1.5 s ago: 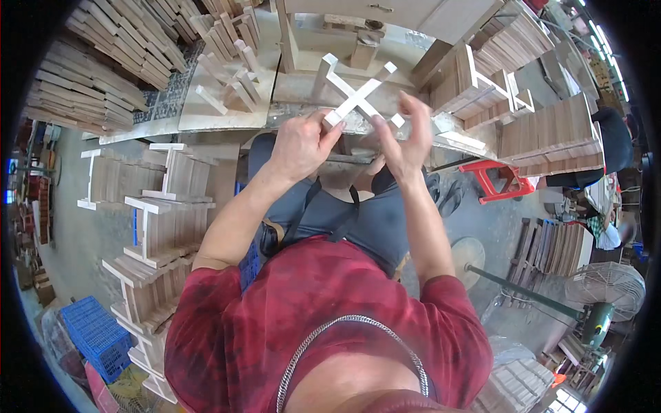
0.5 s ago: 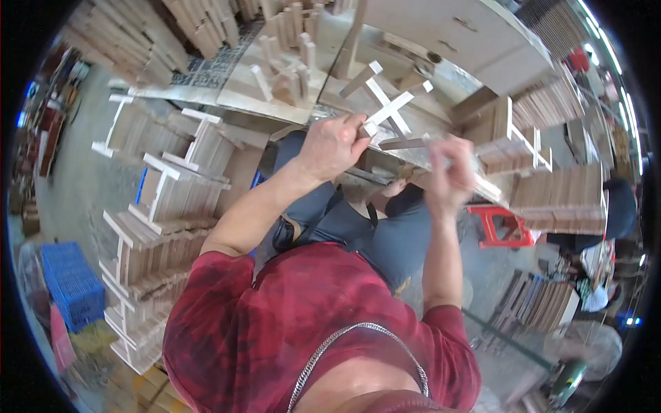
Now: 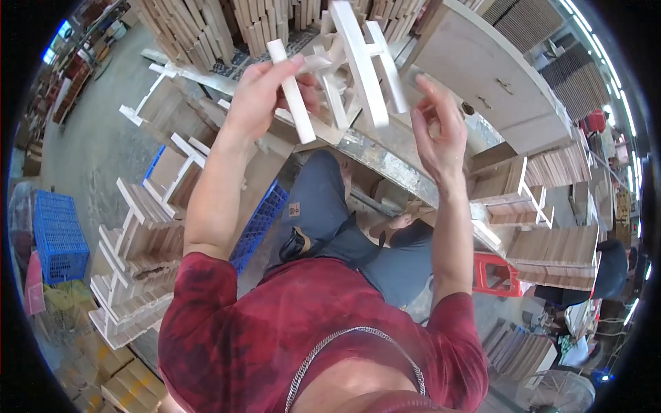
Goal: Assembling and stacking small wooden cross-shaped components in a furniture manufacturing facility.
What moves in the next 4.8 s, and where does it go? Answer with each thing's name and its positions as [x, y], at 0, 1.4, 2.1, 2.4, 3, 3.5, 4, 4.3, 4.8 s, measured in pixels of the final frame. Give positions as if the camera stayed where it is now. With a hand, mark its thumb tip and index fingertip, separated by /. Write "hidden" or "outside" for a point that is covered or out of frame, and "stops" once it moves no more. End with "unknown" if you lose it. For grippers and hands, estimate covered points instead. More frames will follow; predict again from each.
wooden cross-shaped stand: [341, 70] [336, 77] [332, 89] stops
H-shaped wooden piece: hidden hidden [214, 149] [183, 160] [171, 143] [408, 212] [401, 201] [404, 205] [418, 201]
H-shaped wooden piece: hidden hidden [522, 205] [512, 192] [441, 181] [403, 201] [400, 197] [401, 204] [418, 201]
left hand: [298, 55]/[310, 80] [319, 108]/[304, 92] [228, 138]/[219, 128] [192, 154]/[183, 148] [191, 159]/[192, 152] [394, 218]/[391, 210] [394, 205]/[385, 206] [398, 208]/[399, 198] [385, 209]/[396, 197]
right hand: [410, 112]/[418, 79] [332, 111]/[353, 102] [535, 210]/[539, 199] [531, 199]/[535, 195] [436, 196]/[438, 190] [399, 221]/[402, 212] [397, 213]/[397, 206] [400, 209]/[400, 201] [419, 199]/[406, 206]

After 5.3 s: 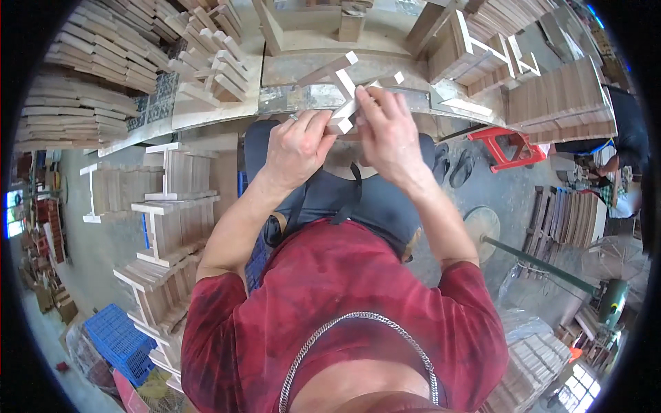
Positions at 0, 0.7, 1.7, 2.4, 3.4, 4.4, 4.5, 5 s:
H-shaped wooden piece: [356, 101] [326, 86] [248, 40] [186, 65] [195, 73] [207, 68] stops
H-shaped wooden piece: [356, 101] [326, 86] [248, 40] [186, 65] [195, 73] [207, 68] stops
H-shaped wooden piece: hidden hidden hidden hidden hidden hidden [145, 205] [149, 254]
H-shaped wooden piece: hidden hidden hidden hidden hidden hidden [485, 67] [469, 60]
left hand: [329, 136]/[326, 116] [309, 112]/[306, 111] [206, 104]/[180, 95] [221, 96]/[200, 83] [224, 91]/[198, 89] [163, 154]/[143, 150] [157, 196]/[141, 196] [154, 240]/[154, 240]
right hand: [366, 117]/[365, 91] [422, 94]/[418, 106] [312, 46]/[312, 41] [228, 38]/[236, 38] [231, 44]/[253, 47] [518, 78]/[518, 72] [508, 67]/[508, 61] [467, 92]/[466, 77]

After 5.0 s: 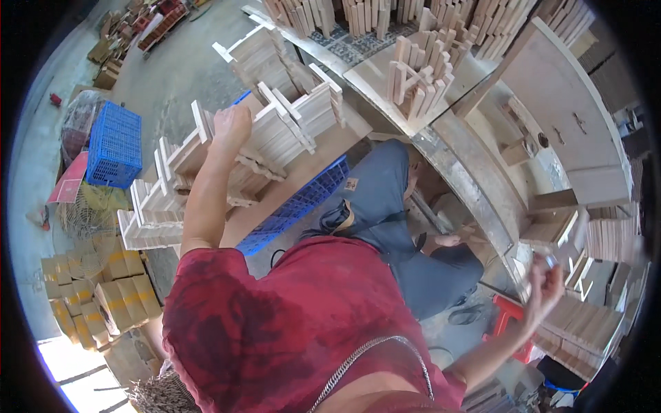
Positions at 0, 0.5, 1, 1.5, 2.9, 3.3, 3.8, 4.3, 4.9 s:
H-shaped wooden piece: [229, 124] [314, 80] [459, 225] [457, 217] [522, 150] [522, 147] [523, 147] [523, 164] [475, 147]
H-shaped wooden piece: [558, 251] [466, 191] [458, 214] [458, 213] [522, 150] [522, 147] [523, 147] [523, 164] [486, 153]
left hand: [245, 120]/[244, 121] [316, 123]/[322, 111] [447, 223]/[444, 219] [456, 214]/[460, 209] [513, 145]/[509, 137] [513, 139]/[511, 130] [513, 138]/[508, 131] [502, 164]/[497, 156] [457, 128]/[456, 132]
right hand: [538, 269]/[545, 259] [463, 216]/[463, 211] [455, 240]/[459, 229] [456, 230]/[458, 218] [523, 169]/[524, 181] [521, 167]/[525, 176] [521, 164]/[524, 175] [517, 175]/[534, 163] [525, 206]/[528, 204]

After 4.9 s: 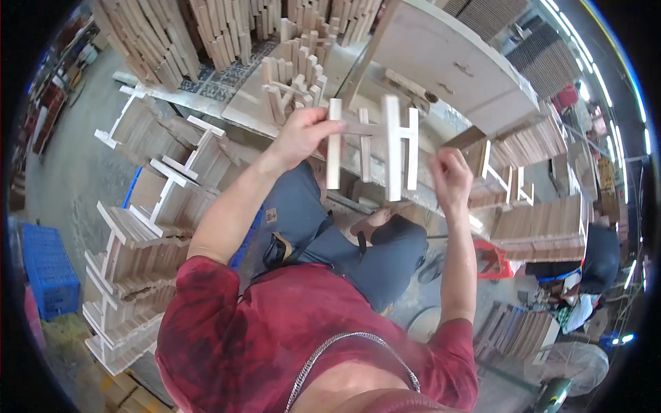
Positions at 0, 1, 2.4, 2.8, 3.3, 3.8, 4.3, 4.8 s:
H-shaped wooden piece: [367, 131] [305, 71] [295, 90] stops
H-shaped wooden piece: [379, 132] [305, 71] [295, 90] stops
left hand: [343, 125]/[343, 128] [288, 118]/[266, 96] [296, 122]/[261, 96] [278, 116]/[258, 96] [284, 120]/[259, 95] [286, 118]/[259, 96] [290, 114]/[262, 93] [288, 119]/[261, 91]
right hand: [437, 160]/[438, 157] [327, 73]/[332, 72] [315, 67]/[331, 77] [336, 93]/[348, 90] [426, 220]/[428, 221] [378, 179]/[379, 169] [293, 122]/[327, 90] [291, 124]/[324, 93]

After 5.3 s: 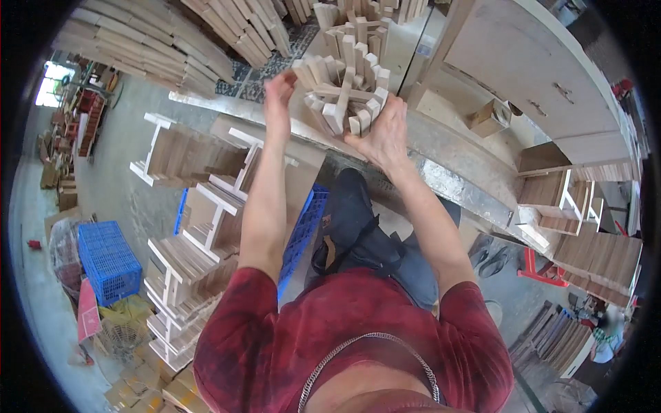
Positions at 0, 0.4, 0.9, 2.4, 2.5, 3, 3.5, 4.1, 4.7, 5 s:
H-shaped wooden piece: [345, 92] [349, 95] [352, 95] [351, 87] [343, 93] [257, 75] hidden hidden hidden hidden
H-shaped wooden piece: [345, 92] [349, 95] [352, 95] [351, 87] [343, 93] [257, 75] hidden hidden hidden hidden
stack of nested wooden crosses: [345, 94] [349, 94] [352, 93] [350, 84] [342, 90] [253, 76] [241, 57] [240, 15] [298, 22] [289, 17]
stack of nested wooden crosses: [354, 31] [354, 31] [354, 31] [354, 31] [354, 31] [352, 37] [352, 37] [351, 54] [352, 81] [349, 80]
left hand: [271, 85]/[283, 73] [295, 43]/[347, 59] [311, 44]/[348, 57] [336, 124]/[312, 97] [335, 126]/[309, 99] [275, 117]/[240, 104] [249, 104]/[219, 85] [233, 53]/[208, 32] [269, 43]/[263, 17] [258, 44]/[251, 4]
right hand: [350, 133]/[383, 98] [354, 134]/[390, 104] [357, 136]/[392, 102] [341, 134]/[365, 93] [349, 134]/[373, 95] [368, 68]/[396, 49] [365, 71]/[394, 45] [356, 88]/[387, 58] [357, 110]/[383, 74] [356, 109]/[381, 74]

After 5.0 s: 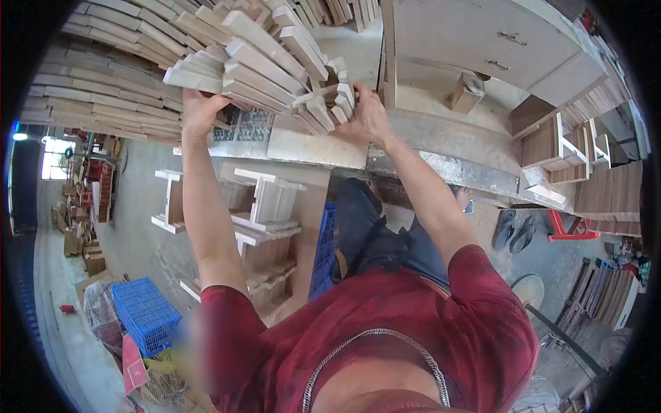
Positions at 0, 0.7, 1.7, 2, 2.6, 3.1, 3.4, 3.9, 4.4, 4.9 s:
stack of nested wooden crosses: [253, 60] [274, 65] [287, 71] [293, 72] [293, 60] [303, 58] [306, 56] [331, 51] [339, 54] [313, 60]
stack of nested wooden crosses: [325, 99] [330, 107] [332, 113] [328, 117] stops
left hand: [234, 90]/[218, 57] [242, 81]/[238, 54] [247, 78]/[252, 57] [252, 86]/[255, 66] [238, 73]/[270, 57] [243, 77]/[264, 57] [246, 74]/[278, 56] [281, 65]/[312, 62] [289, 66]/[318, 63] [266, 82]/[285, 69]
right hand: [340, 123]/[355, 84] [343, 129]/[357, 88] [342, 129]/[358, 90] [341, 131]/[356, 88] [306, 110]/[340, 49] [313, 86]/[348, 32] [315, 87]/[342, 39] [355, 69]/[356, 44] [378, 68]/[372, 52] [356, 85]/[354, 67]

